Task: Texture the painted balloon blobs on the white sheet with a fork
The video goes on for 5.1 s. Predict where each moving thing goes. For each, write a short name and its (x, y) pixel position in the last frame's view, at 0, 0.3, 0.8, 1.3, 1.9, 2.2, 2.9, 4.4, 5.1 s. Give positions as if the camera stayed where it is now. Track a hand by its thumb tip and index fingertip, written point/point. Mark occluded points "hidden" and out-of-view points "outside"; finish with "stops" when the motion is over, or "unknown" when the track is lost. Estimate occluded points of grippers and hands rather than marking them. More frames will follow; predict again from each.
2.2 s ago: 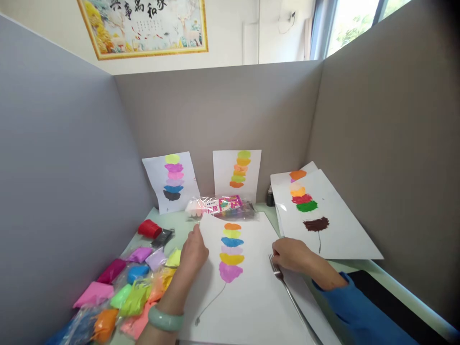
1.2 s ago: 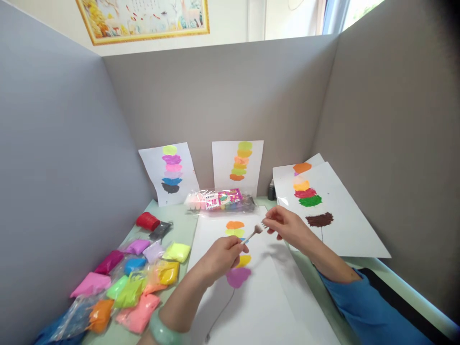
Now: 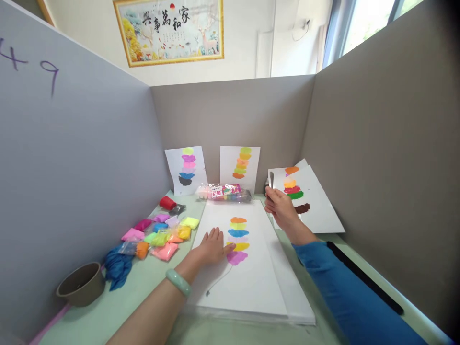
metal fork: (272, 191) (254, 202) (258, 211) (259, 212) (260, 212) (260, 213) (259, 212) (258, 218) (237, 220)
left hand: (234, 244)/(224, 232) (232, 249)/(222, 234) (229, 248)/(229, 241) (230, 243)/(228, 237) (229, 248)/(223, 234) (229, 248)/(224, 234) (229, 248)/(224, 234) (222, 245)/(226, 243) (227, 239)/(228, 229)
right hand: (265, 187)/(273, 198) (248, 206)/(253, 212) (250, 219)/(253, 218) (253, 220)/(256, 221) (256, 220)/(258, 222) (256, 221)/(258, 223) (254, 221)/(257, 223) (252, 225)/(255, 227) (238, 231)/(241, 237)

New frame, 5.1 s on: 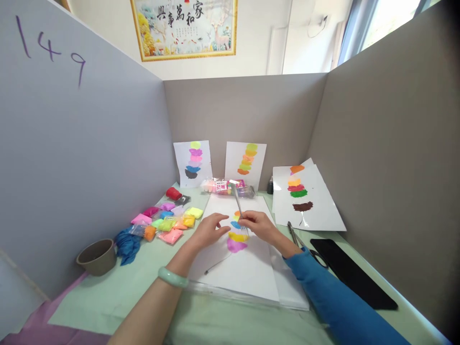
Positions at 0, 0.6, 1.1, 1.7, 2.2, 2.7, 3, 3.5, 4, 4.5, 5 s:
metal fork: (240, 210) (221, 207) (214, 216) stops
left hand: (229, 227)/(230, 218) (226, 195)/(227, 209) (224, 219)/(220, 223) stops
right hand: (240, 220)/(242, 226) (249, 218)/(249, 226) (254, 222)/(254, 231) stops

